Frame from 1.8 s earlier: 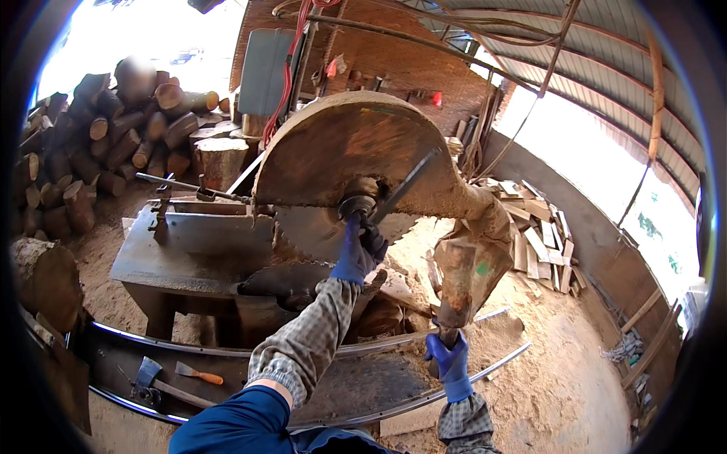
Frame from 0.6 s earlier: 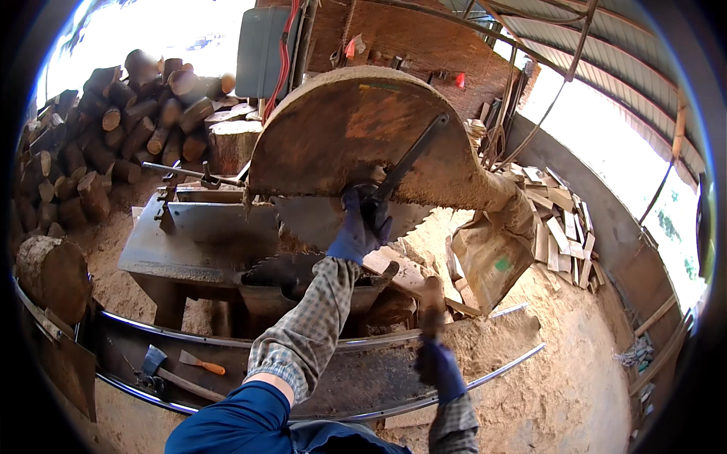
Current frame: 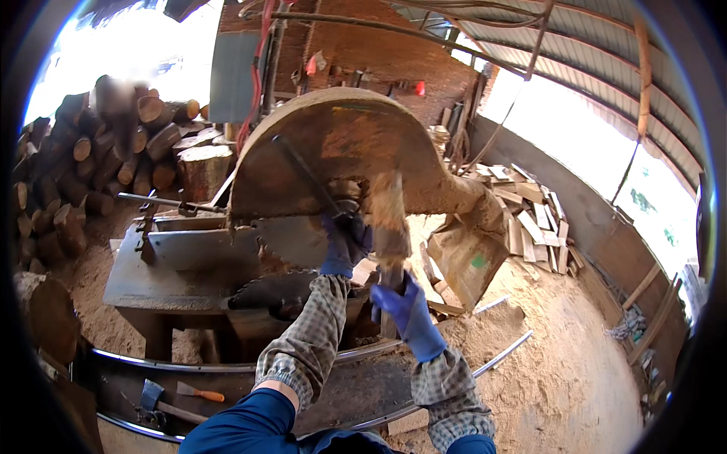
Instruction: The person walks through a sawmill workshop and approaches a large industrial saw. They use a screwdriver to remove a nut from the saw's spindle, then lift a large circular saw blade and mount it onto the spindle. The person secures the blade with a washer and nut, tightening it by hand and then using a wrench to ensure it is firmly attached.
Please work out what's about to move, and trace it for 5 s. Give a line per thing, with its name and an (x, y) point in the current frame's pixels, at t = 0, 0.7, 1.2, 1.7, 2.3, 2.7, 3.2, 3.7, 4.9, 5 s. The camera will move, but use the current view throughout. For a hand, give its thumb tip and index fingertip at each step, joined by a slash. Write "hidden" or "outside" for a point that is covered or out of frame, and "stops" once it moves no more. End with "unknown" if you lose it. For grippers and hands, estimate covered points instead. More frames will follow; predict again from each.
black ring wrench: (309, 176) (375, 169) (372, 247) (367, 321) (339, 346) (323, 307) (323, 300) (318, 304) (332, 291) (331, 294)
wooden log mallet: (390, 227) (235, 267) (408, 218) (423, 359) (369, 377) (379, 387) (379, 384) (362, 327) (318, 320) (319, 322)
left hand: (328, 212)/(351, 217) (341, 204)/(354, 211) (341, 202)/(348, 218) (319, 318)/(325, 334) (302, 336)/(306, 345) (288, 314)/(301, 319) (286, 315)/(305, 315) (286, 312)/(306, 312) stops
right hand: (376, 291)/(379, 282) (304, 316)/(307, 265) (411, 284)/(432, 255) (412, 395)/(410, 390) (373, 407)/(369, 408) (383, 415)/(380, 416) (383, 413)/(379, 414) (352, 355)/(351, 361) (334, 352)/(337, 346) (334, 356)/(338, 348)

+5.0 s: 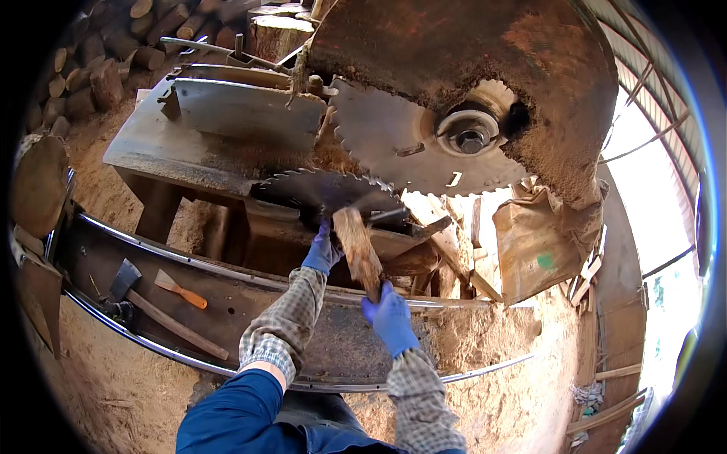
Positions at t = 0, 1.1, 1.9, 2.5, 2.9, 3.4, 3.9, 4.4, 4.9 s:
black ring wrench: (381, 217) (189, 416) hidden hidden hidden hidden hidden hidden hidden
wooden log mallet: (359, 251) (201, 395) hidden hidden (26, 299) hidden (56, 352) (77, 332) (71, 315)
left hand: (324, 220)/(342, 222) (159, 395)/(153, 384) unknown
right hand: (360, 302)/(368, 293) (240, 436)/(242, 433) unknown

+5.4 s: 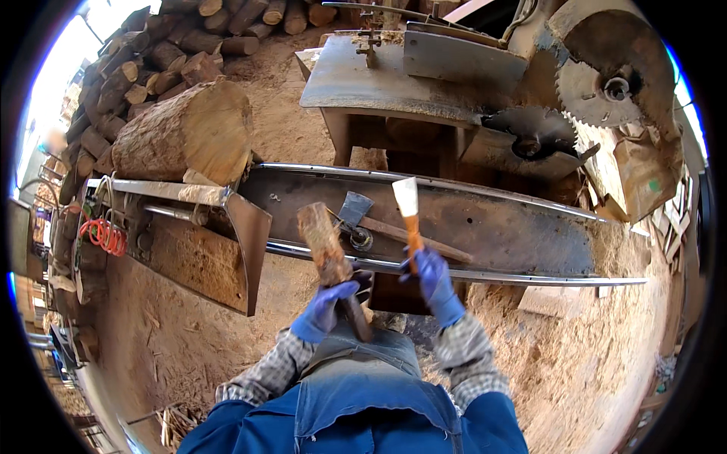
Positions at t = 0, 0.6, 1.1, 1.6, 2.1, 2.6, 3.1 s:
wooden log mallet: (327, 252) (336, 264) (292, 292) (305, 279) (319, 263) (289, 262) (305, 274)
orange-handled scraper: (411, 221) (366, 290) (340, 282) (318, 276) (310, 263) (302, 249) (326, 271)
wooden-handled axe: (392, 232) (392, 232) (386, 229) (381, 195) (336, 68) (353, 68) (353, 68)
left hand: (350, 288)/(356, 270) (363, 310)/(370, 295) (313, 325)/(314, 317) (318, 317)/(310, 292) (313, 304)/(308, 265) (303, 300)/(301, 277) (313, 313)/(310, 292)
right hand: (415, 250)/(407, 250) (379, 319)/(378, 313) (423, 254)/(427, 235) (408, 226)/(413, 227) (344, 86)/(348, 90) (383, 235)/(389, 209) (359, 249)/(367, 229)

